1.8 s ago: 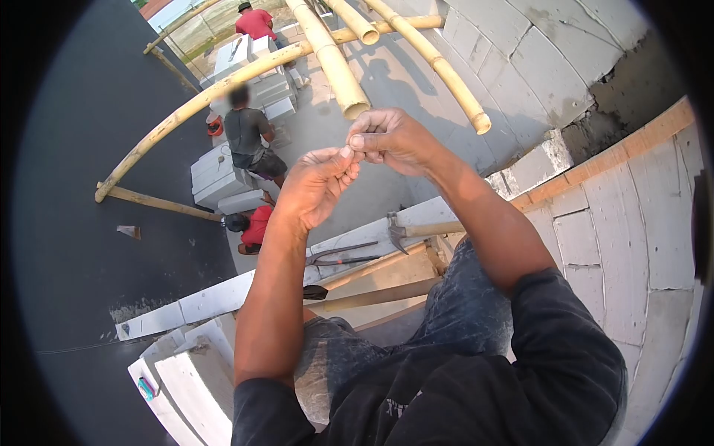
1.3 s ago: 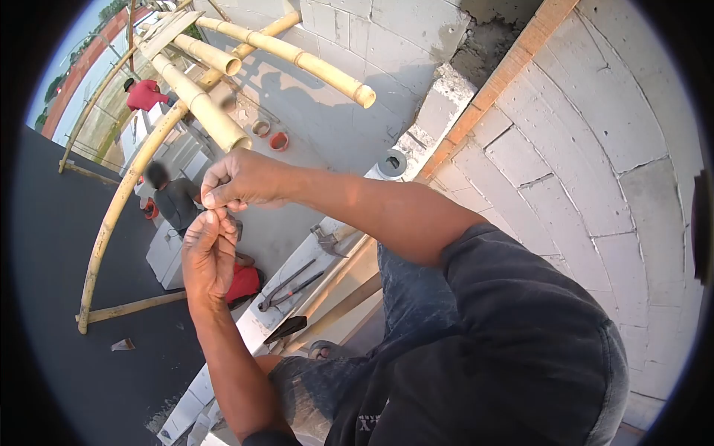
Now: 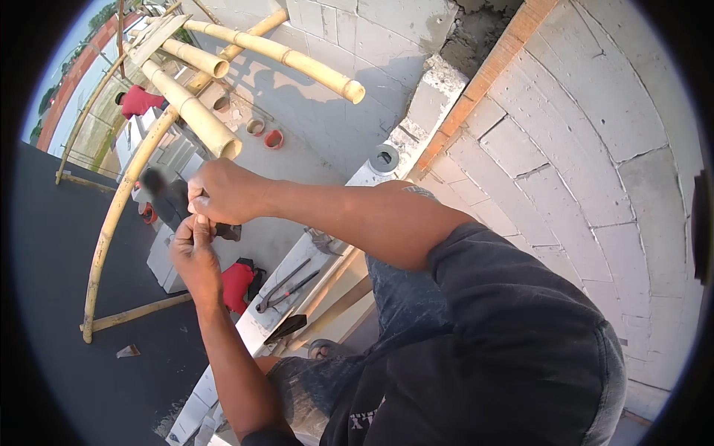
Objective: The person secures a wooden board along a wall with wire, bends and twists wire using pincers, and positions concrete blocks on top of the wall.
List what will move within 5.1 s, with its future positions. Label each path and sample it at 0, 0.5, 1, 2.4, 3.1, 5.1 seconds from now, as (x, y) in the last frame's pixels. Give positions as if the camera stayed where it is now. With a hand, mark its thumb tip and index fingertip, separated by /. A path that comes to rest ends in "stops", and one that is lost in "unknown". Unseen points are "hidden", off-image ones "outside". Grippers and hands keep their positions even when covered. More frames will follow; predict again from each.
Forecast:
grey spool of line: (384, 158) (384, 158) (392, 125) (377, 122) (392, 119) hidden
thin white line: (199, 215) (253, 221) (312, 207) (158, 223) (206, 357) hidden
left hand: (202, 214)/(214, 221) (254, 221)/(258, 224) (308, 206)/(314, 209) (141, 306)/(144, 303) unknown
right hand: (197, 206)/(199, 205) (410, 137)/(416, 137) (393, 133)/(406, 132) (387, 102)/(372, 110) (394, 105)/(388, 118) unknown

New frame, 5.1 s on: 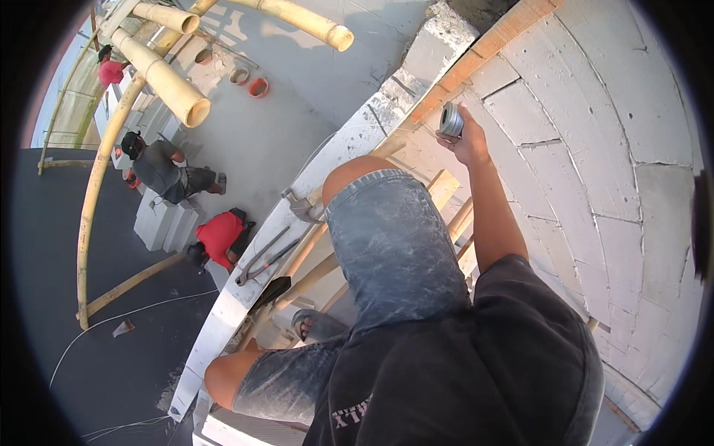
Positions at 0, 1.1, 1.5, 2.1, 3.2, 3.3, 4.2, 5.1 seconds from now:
thin white line: hidden (70, 318) (127, 293) (139, 279) (127, 251) (125, 254) (132, 251) (126, 254)

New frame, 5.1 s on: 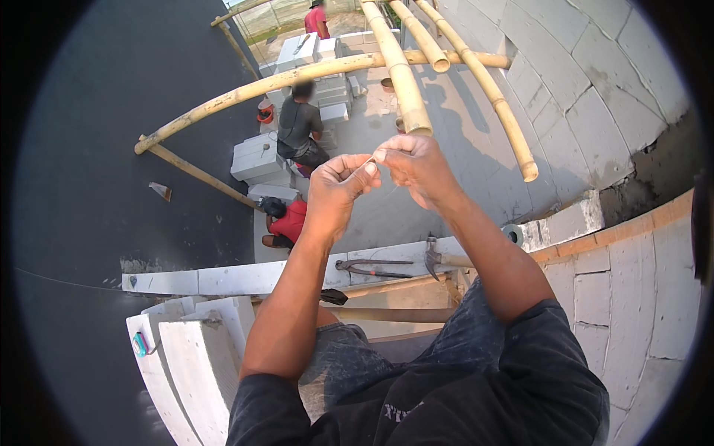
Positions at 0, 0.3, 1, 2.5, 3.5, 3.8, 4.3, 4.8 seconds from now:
right hand: (380, 154)/(377, 156) (374, 162)/(373, 159) (375, 158)/(372, 158) (374, 157)/(370, 158) (377, 160)/(375, 166) (380, 161)/(377, 166) (380, 165)/(378, 168) (372, 173)/(370, 172)

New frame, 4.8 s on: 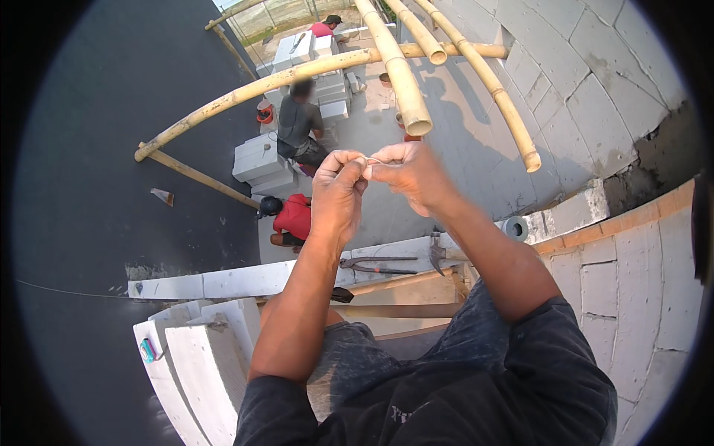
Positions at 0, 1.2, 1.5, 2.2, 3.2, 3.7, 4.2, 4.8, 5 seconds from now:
thin white line: (368, 164) (378, 167) (373, 169) (376, 162) (368, 170) (363, 184) (371, 169) stops
left hand: (359, 161)/(359, 159) (377, 167)/(376, 171) (367, 156)/(370, 161) (362, 159)/(359, 159) (366, 167)/(361, 169) (359, 181)/(347, 170) (365, 172)/(349, 163) (370, 171)/(371, 173) (369, 172)/(370, 176)
right hand: (370, 171)/(368, 170) (385, 169)/(387, 171) (383, 171)/(379, 171) (382, 168)/(384, 166) (371, 171)/(371, 171) (380, 184)/(370, 182) (378, 172)/(377, 166) stops

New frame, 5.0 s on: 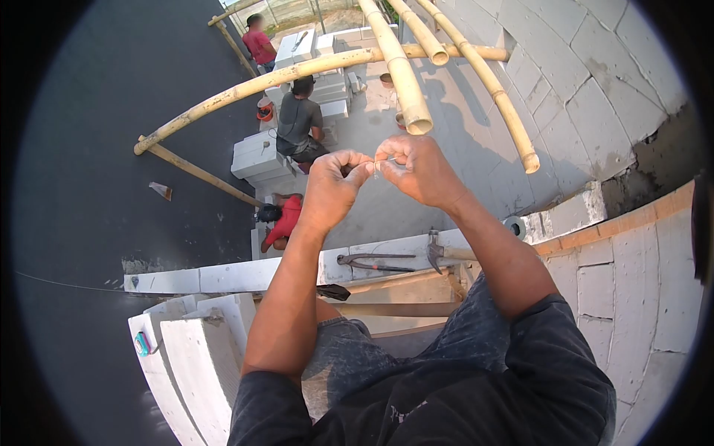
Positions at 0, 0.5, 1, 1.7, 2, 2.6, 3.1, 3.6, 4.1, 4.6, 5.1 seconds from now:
left hand: (371, 166)/(371, 170) (362, 155)/(367, 160) (368, 171)/(366, 176) (373, 172)/(364, 157) (379, 164)/(379, 171) (365, 163)/(361, 164) (369, 172)/(367, 172) (369, 173)/(366, 174) (367, 171)/(369, 171) stops
right hand: (384, 165)/(383, 159) (381, 163)/(377, 156) (386, 154)/(383, 151) (380, 148)/(378, 147) (380, 149)/(378, 148) (386, 162)/(383, 160) (383, 165)/(383, 165) (381, 167)/(383, 169) (382, 165)/(383, 169) (379, 163)/(377, 165) (376, 164)/(378, 167)

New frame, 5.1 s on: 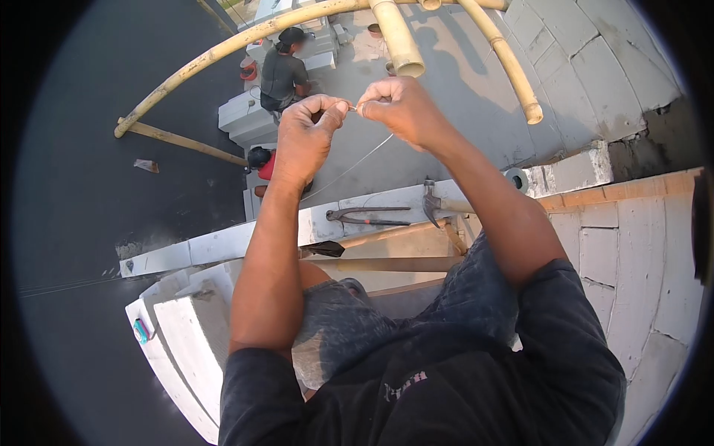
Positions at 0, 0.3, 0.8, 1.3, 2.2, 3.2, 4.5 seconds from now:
long steel pincers: (365, 216) (365, 216) (365, 216) (361, 216) (377, 138) (374, 144) (377, 131)
thin white line: (353, 108) (364, 125) (221, 215) (318, 127) (322, 125) (326, 131) (331, 125)
left hand: (346, 107)/(347, 112) (356, 111)/(352, 115) (317, 105)/(316, 116) (316, 112)/(314, 127) (318, 112)/(316, 126) (323, 117)/(321, 129) (325, 117)/(324, 132)
right hand: (359, 108)/(362, 112) (371, 124)/(373, 125) (404, 192)/(410, 187) (374, 219)/(379, 209) (409, 169)/(410, 165) (404, 163)/(407, 161) (388, 159)/(406, 166)

